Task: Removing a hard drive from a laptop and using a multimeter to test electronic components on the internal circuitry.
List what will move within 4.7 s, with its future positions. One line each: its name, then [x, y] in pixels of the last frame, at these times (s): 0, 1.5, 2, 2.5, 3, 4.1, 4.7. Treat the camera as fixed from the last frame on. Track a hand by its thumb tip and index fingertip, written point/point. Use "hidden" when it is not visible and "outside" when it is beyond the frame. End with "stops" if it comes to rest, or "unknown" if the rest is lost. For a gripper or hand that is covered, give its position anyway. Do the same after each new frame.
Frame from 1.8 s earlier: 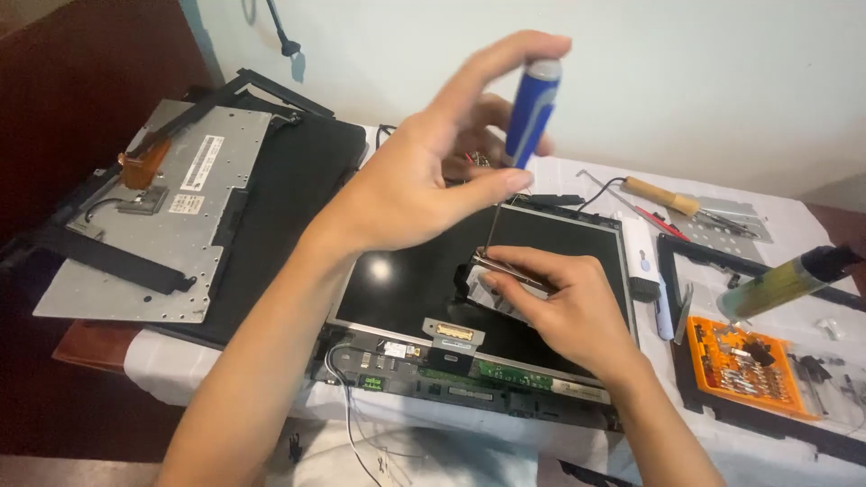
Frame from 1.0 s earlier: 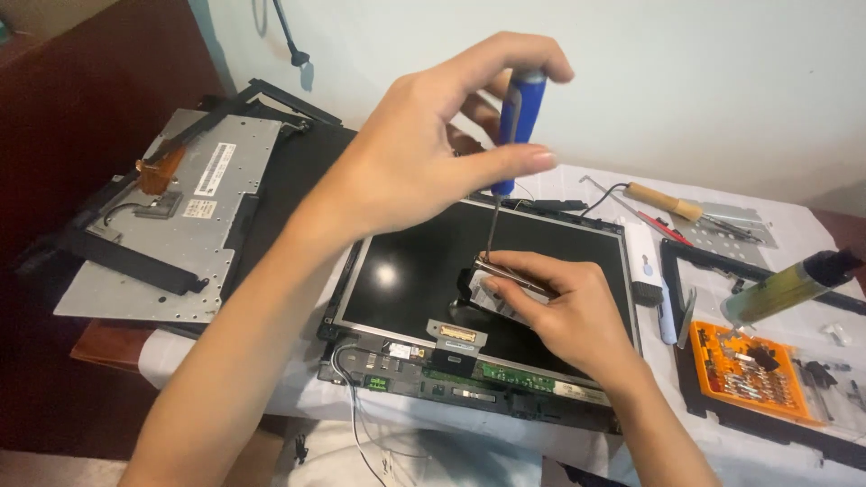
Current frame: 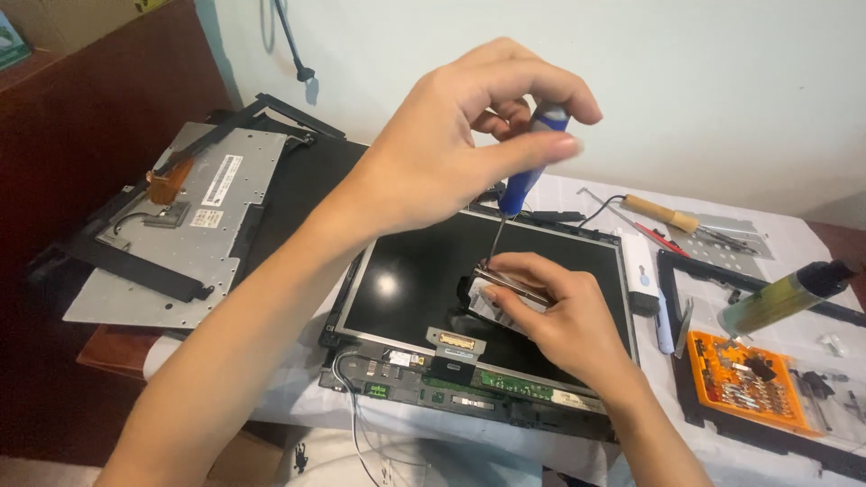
blue-handled screwdriver: [524, 173] [526, 178] [535, 183] [531, 181] [514, 180] [492, 183] [491, 187]
left hand: [572, 144]/[589, 122] [558, 135]/[589, 101] [579, 150]/[589, 122] [572, 182]/[569, 133] [529, 204]/[548, 129] [509, 209]/[521, 144] [506, 211]/[511, 150]

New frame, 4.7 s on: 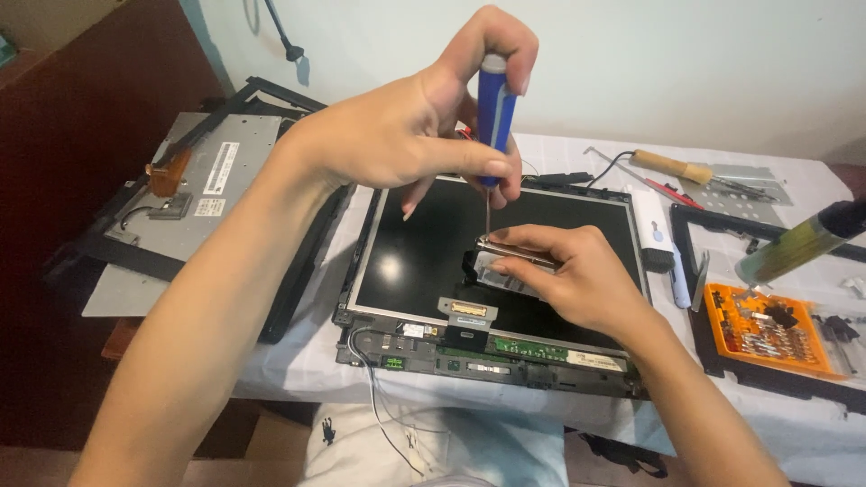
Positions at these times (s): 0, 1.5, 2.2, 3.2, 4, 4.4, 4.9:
blue-handled screwdriver: [492, 135] [324, 183] [293, 205] stops
hard drive in metal caddy: [509, 266] [561, 271] [653, 303] [681, 312] [674, 310] [654, 307] [650, 306]
disassembled laptop with screen: [467, 280] [467, 280] [499, 269] [499, 267] [494, 272] stops
black multimeter with test leads: hidden [462, 150] [462, 150] [462, 150] [462, 150] [486, 146] [463, 152]
left hand: [510, 162]/[511, 94] [320, 198]/[308, 195] [382, 248]/[355, 225] [389, 246]/[361, 225] [400, 204]/[422, 200] [448, 148]/[445, 163] [489, 99]/[505, 94]
right hand: [495, 268]/[489, 245] [573, 259]/[572, 239] [671, 291]/[670, 272] [690, 298]/[693, 276] [672, 301]/[675, 278] [643, 299]/[639, 290] [631, 304]/[647, 287]

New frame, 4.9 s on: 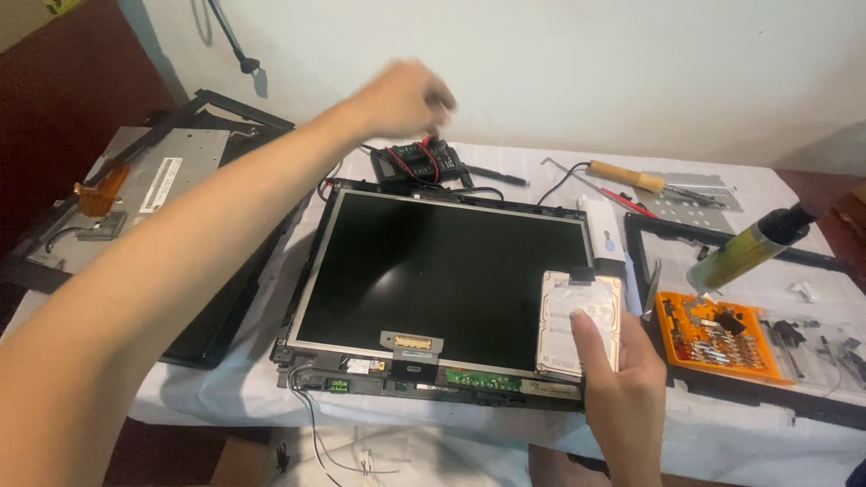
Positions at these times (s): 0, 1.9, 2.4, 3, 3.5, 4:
blue-handled screwdriver: [233, 223] [233, 223] [217, 241] [223, 201] [139, 283] [141, 277]
hard drive in metal caddy: [579, 323] [515, 175] stops
left hand: [436, 113]/[453, 108] [86, 98]/[90, 119] unknown
right hand: [573, 318]/[593, 299] [190, 240]/[193, 216] [186, 267]/[189, 228] [162, 231]/[194, 210] [103, 306]/[148, 289] [105, 297]/[124, 266]

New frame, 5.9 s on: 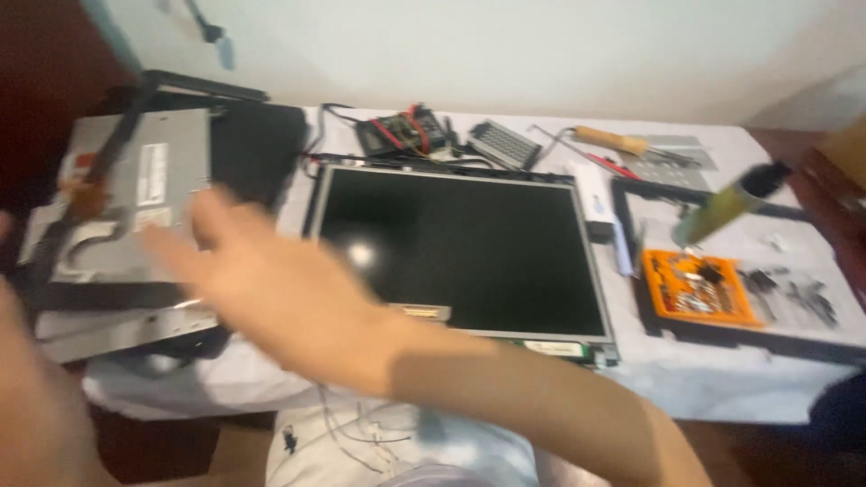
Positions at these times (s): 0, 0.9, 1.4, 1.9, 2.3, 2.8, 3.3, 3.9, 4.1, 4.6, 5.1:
blue-handled screwdriver: hidden outside outside outside [703, 305] [650, 312] [659, 345] [633, 332] [625, 343] [607, 327] [603, 361]
black screen bezel: [737, 271] [735, 268] [759, 272] [861, 165] [535, 133] [443, 215] [462, 250] [441, 243] [437, 244] [438, 242] [447, 245]
left hand: outside/[9, 219] [673, 319]/[669, 281] [716, 288]/[694, 256] [702, 173]/[678, 162] [359, 140]/[356, 70] [307, 230]/[310, 169] [421, 360]/[415, 278] [423, 380]/[409, 370] [414, 368]/[410, 370] [458, 421]/[430, 359] [435, 382]/[432, 352]
right hand: [199, 297]/[150, 240] outside outside outside [711, 233]/[736, 228] [601, 286]/[613, 267] [609, 323]/[627, 303] [601, 306]/[620, 293] [565, 322]/[582, 282] [556, 319]/[558, 295] [557, 340]/[557, 319]

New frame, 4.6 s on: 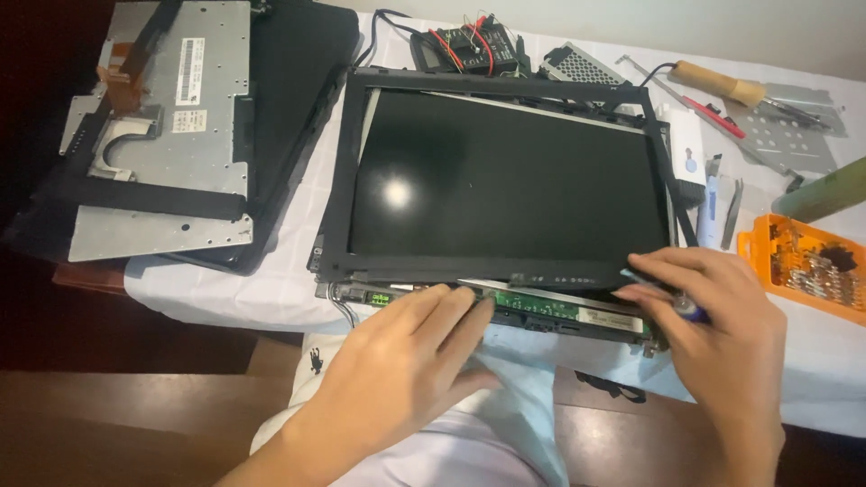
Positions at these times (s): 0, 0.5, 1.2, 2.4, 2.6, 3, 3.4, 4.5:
blue-handled screwdriver: [687, 307] [673, 344] [706, 337] [745, 322] [753, 322] [753, 313] [748, 315] [729, 261]
black screen bezel: [501, 184] [515, 188] [515, 185] [494, 189] [499, 188] [506, 179] [503, 190] [492, 146]
left hand: [497, 381]/[477, 313] [478, 337]/[479, 306] [485, 367]/[486, 301] [443, 306]/[469, 274] [447, 300]/[476, 266] [444, 287]/[461, 252] [448, 301]/[461, 271] [454, 247]/[472, 213]
right hand: [625, 289]/[633, 263] [621, 313]/[627, 290] [658, 299]/[637, 310] [684, 285]/[692, 274] [690, 284]/[706, 272] [692, 275]/[704, 265] [687, 279]/[698, 269] [676, 233]/[688, 218]

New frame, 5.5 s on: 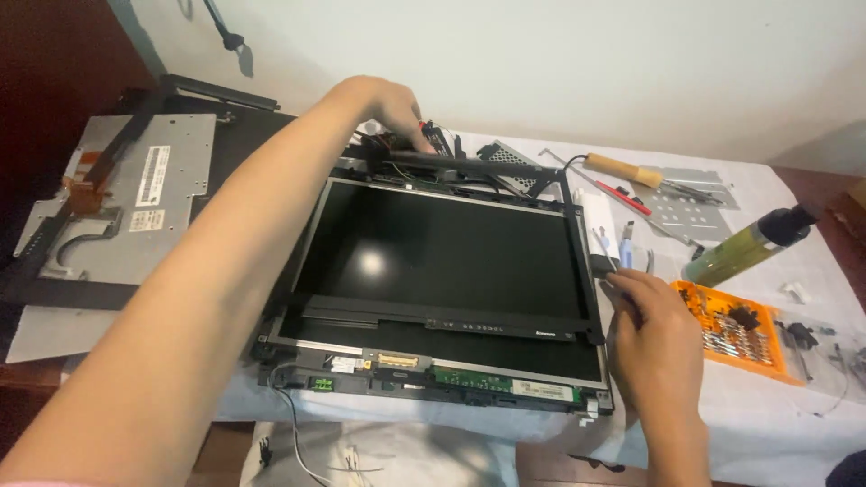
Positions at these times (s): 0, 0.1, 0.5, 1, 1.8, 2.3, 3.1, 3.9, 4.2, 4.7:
blue-handled screwdriver: [617, 277] [614, 296] [622, 287] hidden hidden hidden hidden hidden hidden [638, 336]
black screen bezel: [444, 243] [444, 248] [437, 254] [437, 254] [443, 255] [446, 256] [431, 272] stops
black multimeter with test leads: [419, 142] [417, 144] [429, 136] [419, 137] [378, 10] [422, 38] [538, 111] [562, 93] [535, 144] [542, 183]
left hand: [430, 155]/[416, 127] [431, 158]/[422, 127] [431, 162]/[443, 134] [428, 144]/[457, 123] outside outside [495, 98]/[510, 36] [478, 89]/[509, 22] [455, 78]/[477, 56] [446, 13]/[445, 29]
right hand: [625, 305]/[609, 278] [620, 312]/[601, 283] [618, 289]/[609, 261] [484, 150]/[469, 103] [494, 167]/[475, 166] [431, 163]/[431, 167] [517, 208]/[525, 159] [622, 144]/[571, 117] [568, 185]/[542, 156] [574, 177]/[574, 151]

